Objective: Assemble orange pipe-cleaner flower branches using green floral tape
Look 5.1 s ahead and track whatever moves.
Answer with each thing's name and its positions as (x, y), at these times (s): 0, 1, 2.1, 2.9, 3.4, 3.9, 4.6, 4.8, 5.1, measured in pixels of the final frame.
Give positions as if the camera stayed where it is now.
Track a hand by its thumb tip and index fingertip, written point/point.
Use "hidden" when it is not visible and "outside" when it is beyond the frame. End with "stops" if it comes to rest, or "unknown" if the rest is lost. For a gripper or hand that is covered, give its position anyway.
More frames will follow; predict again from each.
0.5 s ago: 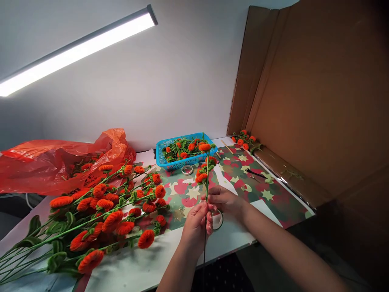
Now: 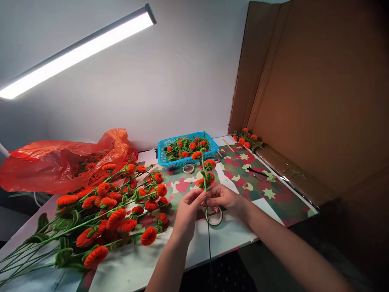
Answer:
green floral tape roll: (213, 215) (215, 216) (217, 216) (218, 213) (219, 216) (220, 214) (220, 215) (221, 215) (221, 211)
left hand: (205, 194)/(205, 193) (206, 195)/(204, 190) (210, 211)/(210, 211) (210, 206)/(208, 207) (208, 204)/(211, 210) (205, 203)/(210, 208) (206, 205)/(209, 212) (207, 204)/(213, 213) (209, 206)/(210, 210)

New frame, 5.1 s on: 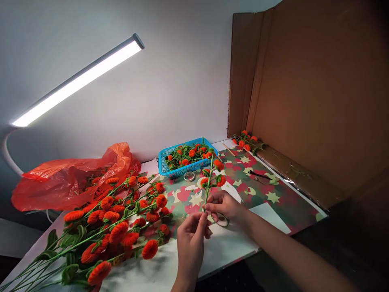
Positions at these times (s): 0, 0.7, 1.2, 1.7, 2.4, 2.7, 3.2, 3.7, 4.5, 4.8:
orange pipe-cleaner flower branch: (207, 192) (208, 193) (203, 193) (205, 192) (218, 183) (216, 185) (214, 183) (212, 185) (210, 184) (214, 188)
green floral tape roll: (221, 219) (224, 220) (223, 216) (221, 219) (236, 205) (234, 207) hidden hidden (223, 209) (220, 211)
left hand: (209, 215)/(210, 219) (214, 214)/(215, 219) (204, 211)/(207, 217) (204, 212)/(208, 218) (210, 182)/(211, 187) (216, 196)/(216, 196) (216, 200)/(216, 191) (214, 202)/(215, 194) (212, 198)/(212, 202) (214, 201)/(216, 208)
right hand: (204, 207)/(206, 211) (204, 205)/(209, 212) (206, 206)/(202, 207) (205, 206)/(207, 212) (216, 190)/(222, 194) (213, 193)/(218, 196) (212, 193)/(216, 197) (211, 194)/(210, 197) (210, 193)/(210, 196) (213, 196)/(213, 199)

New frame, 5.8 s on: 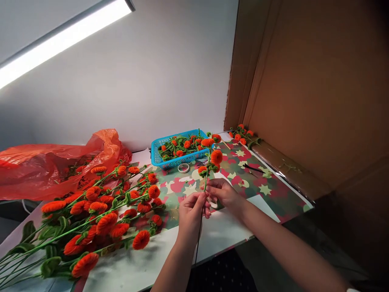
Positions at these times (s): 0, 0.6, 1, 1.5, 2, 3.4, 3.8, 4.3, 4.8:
green floral tape roll: (213, 203) (215, 206) (216, 208) (215, 207) (214, 208) (215, 214) (213, 206) (212, 211) (217, 215)
left hand: (206, 193)/(208, 198) (204, 193)/(206, 198) (206, 194)/(209, 202) (204, 186)/(202, 186) (203, 188)/(201, 181) (203, 197)/(206, 204) (205, 199)/(205, 200) (208, 199)/(208, 201) (204, 197)/(209, 204)
right hand: (205, 189)/(207, 195) (207, 188)/(204, 187) (206, 190)/(207, 196) (205, 192)/(201, 197) (205, 192)/(203, 199) (205, 193)/(197, 197) stops

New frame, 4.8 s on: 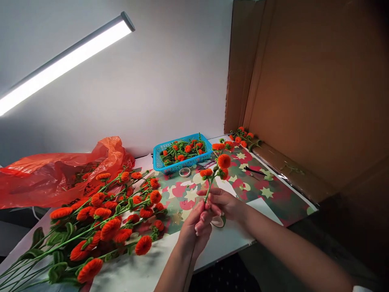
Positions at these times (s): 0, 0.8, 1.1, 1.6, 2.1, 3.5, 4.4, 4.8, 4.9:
orange pipe-cleaner flower branch: (210, 186) (207, 183) (207, 183) (207, 186) (205, 185) (198, 189) (196, 192) stops
green floral tape roll: (218, 220) (216, 219) (214, 214) (214, 218) (213, 218) (211, 224) stops
left hand: (204, 201)/(209, 208) (203, 203)/(205, 209) (205, 204)/(205, 208) (204, 204)/(206, 209) (201, 202)/(203, 209) (195, 192)/(192, 185) (189, 182)/(187, 172) (190, 189)/(181, 174) (189, 192)/(178, 178)
right hand: (208, 195)/(199, 200) (205, 195)/(197, 200) (203, 194)/(201, 199) (202, 197)/(196, 204) (204, 196)/(193, 198) (199, 206)/(201, 211) (197, 210)/(197, 216) stops

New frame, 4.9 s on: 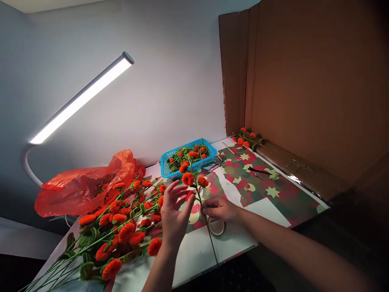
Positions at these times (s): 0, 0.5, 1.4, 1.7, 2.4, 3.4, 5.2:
orange pipe-cleaner flower branch: (199, 194) (199, 195) (197, 196) (200, 196) (201, 195) (204, 196) (208, 182)
green floral tape roll: (216, 225) (216, 225) (216, 227) (216, 227) (215, 227) (216, 225) (217, 211)
left hand: (192, 195)/(182, 183) (194, 206)/(189, 199) (200, 199)/(202, 190) (207, 214)/(196, 203) (208, 219)/(211, 223) (201, 216)/(208, 221) unknown
right hand: (201, 210)/(203, 217) (202, 210)/(203, 216) (201, 214)/(206, 218) (201, 211)/(206, 216) (202, 211)/(203, 216) (204, 210)/(195, 213) (207, 194)/(211, 200)

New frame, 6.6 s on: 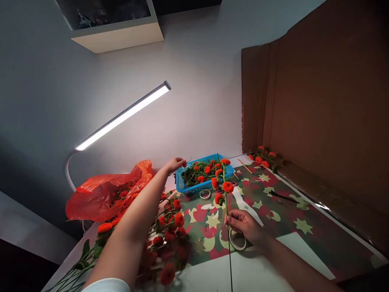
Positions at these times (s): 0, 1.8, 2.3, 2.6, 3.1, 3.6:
orange pipe-cleaner flower branch: (226, 201) (226, 206) (225, 206) (224, 204) (224, 206) (225, 189)
green floral tape roll: (238, 238) (237, 242) (237, 237) (236, 239) (236, 238) (234, 216)
single orange flower sprig: hidden hidden hidden hidden (122, 170) (201, 187)
left hand: (187, 162)/(187, 163) (128, 188)/(127, 184) unknown
right hand: (227, 217)/(230, 225) (224, 220)/(231, 226) (225, 216)/(229, 224) (224, 218)/(228, 224) (224, 216)/(227, 222) (225, 200)/(227, 208)

